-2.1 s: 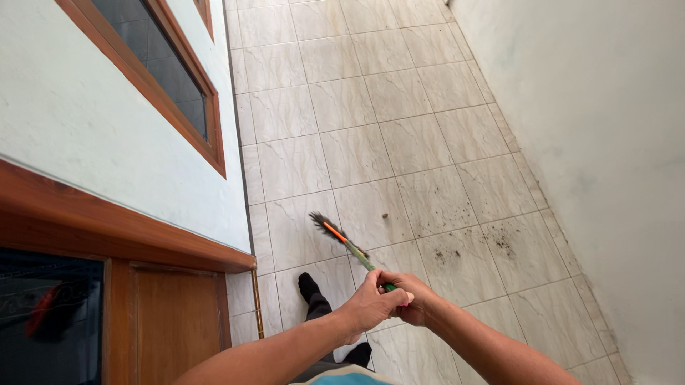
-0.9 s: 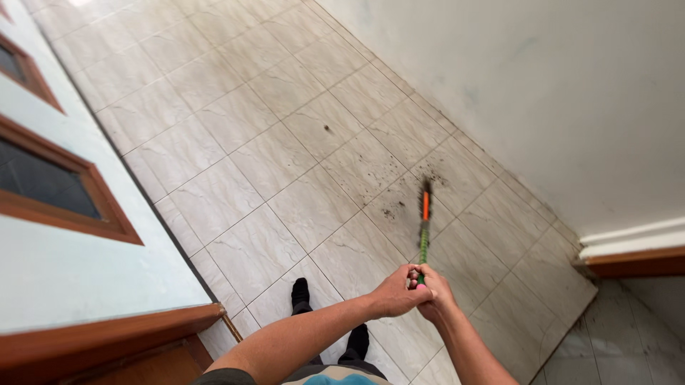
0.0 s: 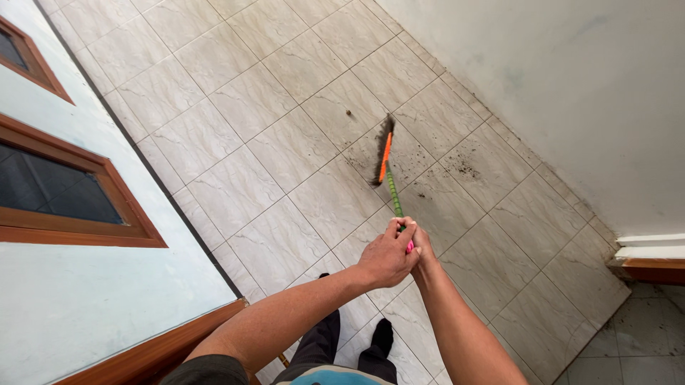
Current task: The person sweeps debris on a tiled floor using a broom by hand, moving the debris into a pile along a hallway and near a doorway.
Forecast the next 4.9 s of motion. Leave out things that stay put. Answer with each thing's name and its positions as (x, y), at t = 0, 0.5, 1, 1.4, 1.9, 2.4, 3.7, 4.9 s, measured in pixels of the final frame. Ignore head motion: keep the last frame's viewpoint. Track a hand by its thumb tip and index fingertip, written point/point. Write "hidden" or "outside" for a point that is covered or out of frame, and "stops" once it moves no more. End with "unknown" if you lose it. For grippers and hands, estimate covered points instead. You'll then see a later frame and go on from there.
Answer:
broom with green handle and orange head: (390, 180) (451, 240) (357, 186) (444, 193) (436, 213) (458, 188) (529, 218) (590, 173)
left hand: (419, 254)/(412, 224) (425, 276)/(427, 252) (387, 239)/(382, 216) (437, 263)/(429, 234) (453, 250)/(441, 241) (495, 257)/(477, 239) (535, 271)/(521, 253) (593, 222)/(578, 221)
right hand: (403, 216)/(396, 222) (427, 248)/(415, 254) (372, 212)/(367, 220) (429, 231)/(424, 235) (429, 230)/(425, 237) (460, 222)/(456, 230) (501, 235)/(500, 242) (547, 202)/(548, 207)

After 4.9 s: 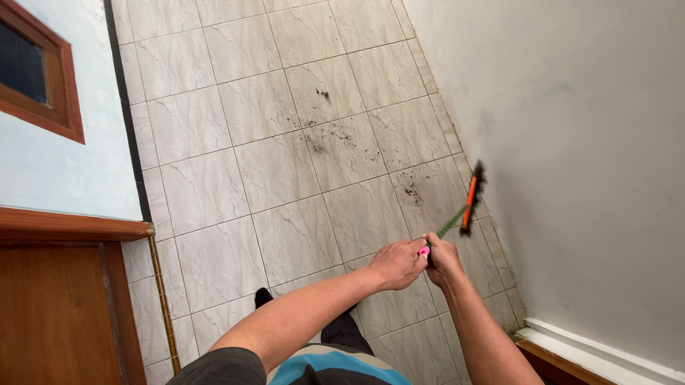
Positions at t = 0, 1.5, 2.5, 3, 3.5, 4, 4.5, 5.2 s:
broom with green handle and orange head: (460, 214) (375, 203) (380, 230) (483, 201) (507, 198) (505, 157) (554, 174) (460, 113)
left hand: (425, 255)/(421, 252) (397, 247)/(386, 241) (419, 287)/(406, 277) (532, 260)/(512, 247) (533, 233)/(515, 227) (574, 218)/(537, 200) (582, 207)/(566, 190) (526, 172)/(512, 151)
right hand: (426, 233)/(424, 239) (376, 223)/(374, 233) (393, 251)/(388, 261) (487, 223)/(479, 231) (489, 210)/(481, 220) (518, 194)/(513, 199) (538, 192)/(528, 198) (478, 154)/(477, 163)

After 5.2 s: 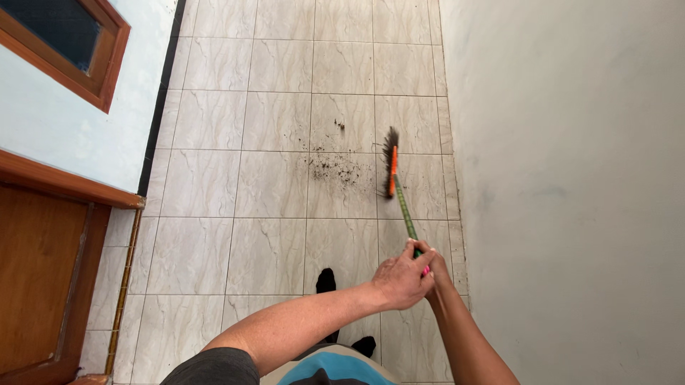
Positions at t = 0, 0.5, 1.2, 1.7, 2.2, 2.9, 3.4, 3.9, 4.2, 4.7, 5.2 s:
broom with green handle and orange head: (399, 192) (438, 230) (428, 160) (439, 190) (458, 156) (444, 171) (485, 210) (403, 221) (421, 239) (437, 305) (466, 307)
left hand: (430, 277)/(431, 248) (421, 254)/(424, 247) (438, 241)/(417, 210) (449, 217)/(438, 212) (516, 226)/(487, 210) (491, 219)/(467, 202) (491, 285)/(478, 262) (420, 283)/(406, 265) (428, 341)/(417, 311) (430, 338)/(424, 332) outside
right hand: (415, 238)/(412, 247) (420, 241)/(410, 246) (426, 210)/(421, 215) (427, 215)/(425, 213) (479, 199)/(476, 206) (454, 199)/(454, 205) (472, 248)/(466, 259) (407, 254)/(402, 260) (419, 294)/(416, 301) (422, 311)/(415, 315) (483, 360)/(475, 360)

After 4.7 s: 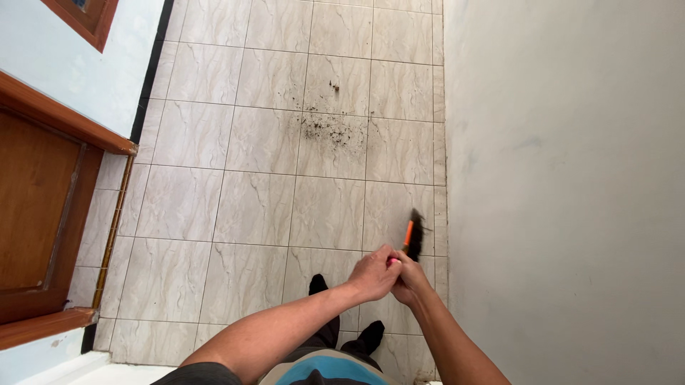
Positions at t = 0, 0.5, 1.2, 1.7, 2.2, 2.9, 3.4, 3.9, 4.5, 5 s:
broom with green handle and orange head: (408, 240) (434, 236) (423, 255) (471, 257) (388, 178) (380, 148) (329, 107) (372, 126) (344, 119) (449, 138)
left hand: (398, 261)/(394, 259) (471, 325)/(459, 306) (467, 336)/(454, 315) (489, 324)/(478, 310) (397, 199)/(395, 200) (391, 179)/(382, 178) (368, 143)/(345, 129) (374, 172)/(368, 158) (364, 174)/(360, 158) (441, 170)/(438, 162)
right hand: (394, 251)/(387, 254) (447, 288)/(440, 289) (440, 289)/(433, 297) (467, 286)/(459, 288) (391, 194)/(384, 198) (384, 179)/(377, 177) (351, 136)/(347, 139) (369, 159)/(365, 165) (358, 159)/(354, 165) (426, 167)/(419, 167)

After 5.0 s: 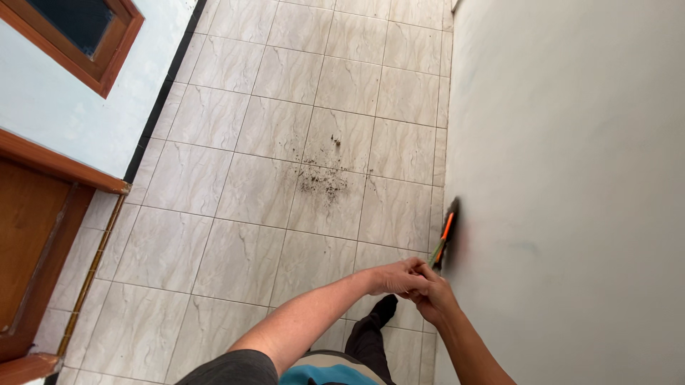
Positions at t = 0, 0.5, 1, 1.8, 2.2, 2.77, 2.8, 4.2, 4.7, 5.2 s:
broom with green handle and orange head: (442, 244) (412, 178) (486, 234) (482, 247) (452, 240) (504, 191) (505, 192) (349, 271) (344, 177) (347, 228)
left hand: (427, 290)/(428, 268) (457, 235)/(441, 216) (481, 289)/(476, 271) (494, 343)/(483, 299) (488, 277)/(454, 254) (525, 258)/(496, 232) (524, 256)/(494, 231) (428, 249)/(399, 251) (442, 206)/(398, 201) (430, 209)/(391, 219)
right hand: (415, 268)/(408, 265) (428, 226)/(423, 218) (464, 266)/(456, 271) (475, 300)/(467, 306) (459, 256)/(459, 259) (499, 237)/(495, 243) (498, 237)/(494, 242) (392, 252)/(396, 263) (401, 205)/(395, 211) (389, 222)/(393, 230)

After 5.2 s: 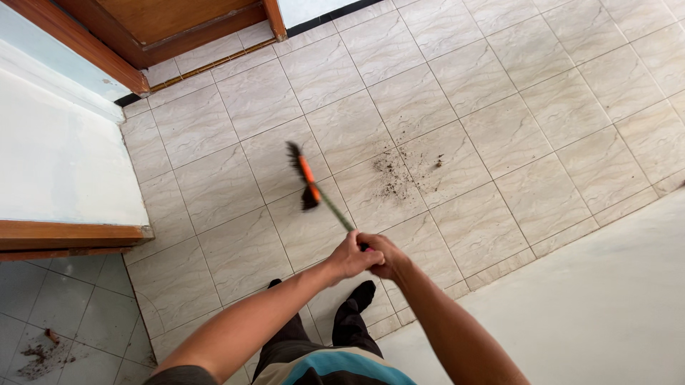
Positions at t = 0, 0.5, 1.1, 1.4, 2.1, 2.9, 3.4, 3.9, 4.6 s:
broom with green handle and orange head: (323, 198) (374, 147) (294, 148) (350, 113) (272, 128) (251, 111) (328, 111) (250, 87) (379, 53)
left hand: (381, 262)/(359, 234) (386, 244)/(373, 204) (325, 198)/(317, 178) (334, 181)/(341, 156) (307, 177)/(311, 167) (282, 177)/(284, 164) (312, 168)/(321, 153) (273, 152)/(268, 133) (374, 117)/(371, 104)
right hand: (357, 235)/(352, 243) (372, 213)/(366, 214) (321, 186)/(316, 192) (339, 163)/(334, 169) (309, 169)/(303, 176) (283, 166)/(276, 171) (322, 156)/(316, 163) (276, 141)/(270, 145) (370, 108)/(365, 113)

